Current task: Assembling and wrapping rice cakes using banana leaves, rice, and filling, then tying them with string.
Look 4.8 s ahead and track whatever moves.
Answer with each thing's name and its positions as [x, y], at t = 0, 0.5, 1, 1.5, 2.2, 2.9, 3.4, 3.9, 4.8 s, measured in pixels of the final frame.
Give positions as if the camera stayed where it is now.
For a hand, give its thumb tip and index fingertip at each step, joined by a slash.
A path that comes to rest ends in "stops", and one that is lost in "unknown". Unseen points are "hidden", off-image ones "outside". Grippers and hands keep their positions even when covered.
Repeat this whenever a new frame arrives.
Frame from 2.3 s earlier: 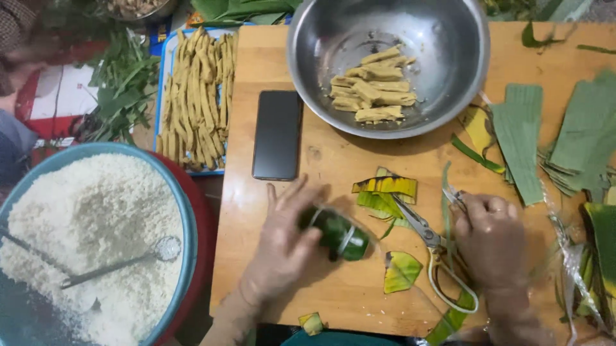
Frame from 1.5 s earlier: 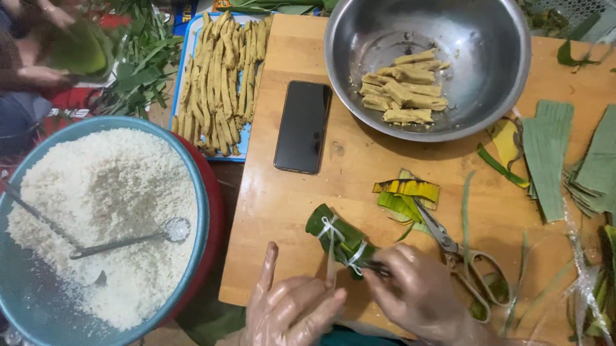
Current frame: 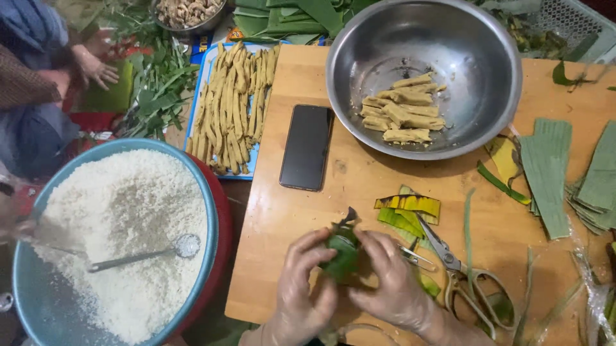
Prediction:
tied leaf-wrapped rice cake: [343, 253] [336, 246] [338, 249] [340, 251] [367, 225] [369, 220] [374, 221] [371, 228] [368, 231]
black tying strap: [348, 216] [354, 215] [356, 218] [358, 219] [374, 220] [390, 220] [400, 229] [388, 246] [389, 239]
left hand: [327, 277]/[330, 255] [337, 265]/[335, 236] [341, 266]/[338, 236] [352, 263]/[357, 246] [342, 204]/[345, 176] [367, 220]/[382, 208] [365, 229]/[370, 197] [383, 234]/[376, 200] [379, 226]/[372, 202]
right hand: [355, 279]/[360, 232] [348, 268]/[350, 245] [348, 266]/[354, 252] [353, 254]/[356, 256] [362, 253]/[363, 231] [384, 241]/[389, 211] [384, 243]/[389, 221] [376, 250]/[389, 240] [379, 254]/[378, 241]

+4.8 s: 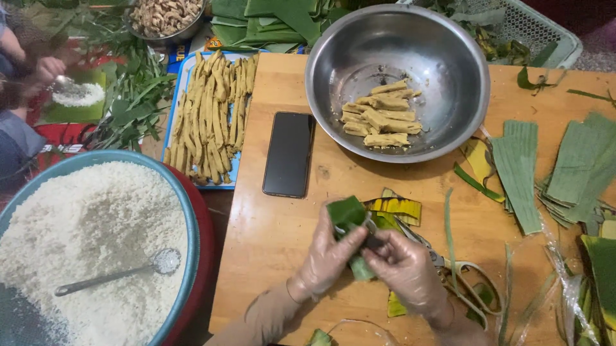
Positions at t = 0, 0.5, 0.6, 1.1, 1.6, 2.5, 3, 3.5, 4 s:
tied leaf-wrapped rice cake: [352, 235] [349, 227] [353, 226] [371, 238] [271, 195] hidden hidden hidden hidden
black tying strap: [373, 242] hidden hidden hidden [334, 265] [356, 256] [349, 251] [339, 252] [333, 256]
bunch of yellow-green leaf trimmings: [397, 210] [397, 210] [397, 210] [397, 210] [397, 210] [397, 210] [370, 211] [417, 290] [411, 313]
left hand: [363, 230]/[355, 207] [358, 222]/[341, 191] [360, 227]/[335, 184] [376, 280]/[388, 231] [294, 203]/[280, 188] [305, 264]/[306, 260] [288, 253]/[283, 253] [279, 256]/[282, 254] [289, 249]/[289, 253]
right hand: [364, 258]/[362, 245] [386, 248]/[381, 237] [367, 252]/[369, 241] [384, 249]/[381, 252] [385, 301]/[404, 312] outside [364, 236]/[368, 191] [417, 275]/[385, 263] [414, 313]/[404, 283]

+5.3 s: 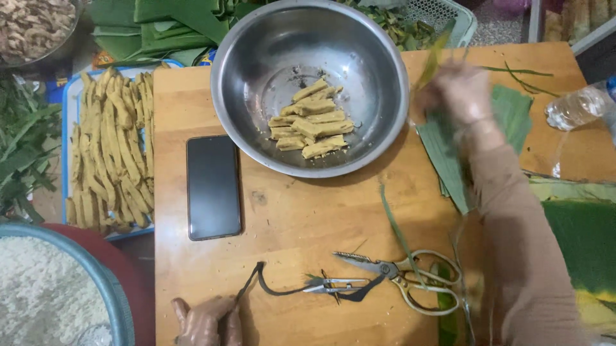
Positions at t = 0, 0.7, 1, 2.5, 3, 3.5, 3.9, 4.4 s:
black tying strap: [284, 292] [271, 288] [270, 291] [280, 268] [360, 263] stops
layered banana leaf sheets: [582, 245] [582, 245] [582, 245] [582, 245] [582, 245] [595, 249] stops
clear plastic string: outside outside outside [407, 331] [407, 331] hidden hidden hidden
left hand: [229, 302]/[235, 304] [231, 301]/[231, 302] [229, 308]/[234, 305] [192, 298]/[190, 300] [477, 261]/[503, 250] [531, 204]/[534, 220] [536, 196]/[544, 210] [537, 187]/[538, 198]
right hand: [432, 88]/[431, 85] [350, 253]/[352, 253] outside/[349, 337] [524, 268]/[546, 259] [532, 277]/[553, 270] [591, 274]/[587, 277] stops

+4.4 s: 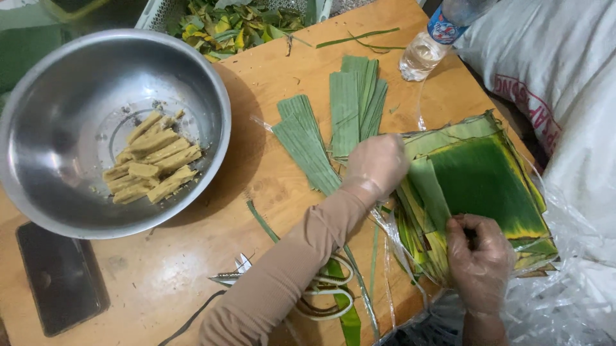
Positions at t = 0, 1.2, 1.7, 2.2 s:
layered banana leaf sheets: [476, 187] [453, 181] [448, 157] [366, 216]
left hand: [389, 154]/[398, 164] [382, 195]/[389, 174] [366, 199]/[369, 185] outside
right hand: [455, 224]/[456, 225] [491, 214]/[502, 191] [459, 202]/[472, 193] [364, 301]/[395, 296]

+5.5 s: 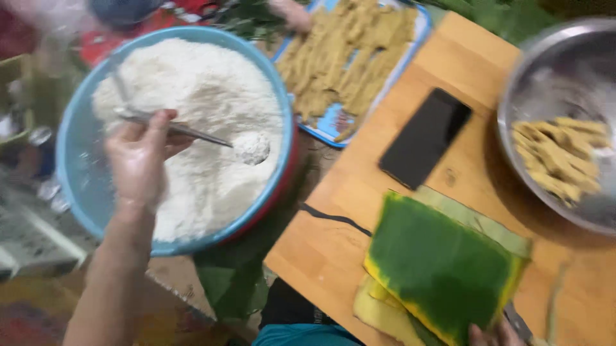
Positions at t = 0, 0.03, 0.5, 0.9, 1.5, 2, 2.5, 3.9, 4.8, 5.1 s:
long metal spoon with dark handle: [193, 133] [200, 133] [389, 231] [450, 268] [427, 249] [404, 255] [376, 222] [387, 224] [391, 227] [337, 208]
yellow filling stick: hidden hidden [607, 165] [607, 165] [600, 162] [595, 160] [475, 270] [443, 271] stops
small yellow filling piece: hidden hidden hidden hidden hidden hidden hidden hidden [594, 171] [483, 235]
left hand: [166, 113]/[177, 116] [171, 112]/[183, 115] [400, 224]/[404, 219] [444, 316]/[472, 298] [416, 266]/[438, 249] [380, 277]/[400, 249] [396, 221]/[404, 204] [397, 219]/[400, 206] [397, 224]/[400, 211] [343, 197]/[343, 188]
right hand: [474, 329]/[494, 309] [474, 329]/[494, 309] [464, 336]/[481, 320] [467, 345]/[487, 321] [547, 152]/[564, 118] [613, 181]/[595, 162] [492, 262]/[487, 241] [581, 172]/[582, 174] [615, 164]/[613, 162] [495, 229]/[509, 219]

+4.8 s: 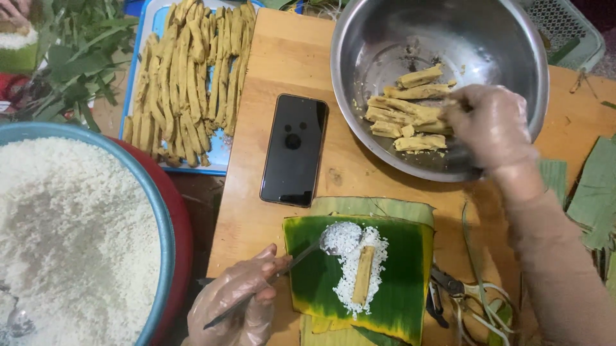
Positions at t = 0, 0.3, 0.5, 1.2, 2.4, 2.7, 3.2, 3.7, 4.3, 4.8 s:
layered banana leaf sheets: [360, 271] [360, 271] [360, 271] [398, 229] [351, 269] [351, 269] [367, 255] [366, 255] [367, 257] [363, 268]
long metal spoon with dark handle: [287, 268] [231, 270] [124, 297] [98, 295] [40, 299] [84, 292] [33, 306] [88, 279] [34, 296] [43, 275]
small yellow filling piece: [449, 106] [386, 211] [373, 230] [387, 170] [381, 222] [368, 232] [366, 225] stops
left hand: [266, 294]/[269, 270] [194, 295]/[206, 267] [73, 320]/[70, 324] [94, 288]/[91, 282] [2, 313]/[0, 305] [62, 294]/[63, 285] outside [64, 282]/[71, 272] outside outside
right hand: [453, 103]/[452, 101] [381, 217]/[388, 202] [365, 243]/[367, 234] [456, 235]/[445, 230] [370, 236]/[374, 221] [378, 237]/[373, 229] [423, 240]/[418, 229] [418, 241]/[413, 232] [421, 240]/[416, 231] [417, 247]/[411, 235]

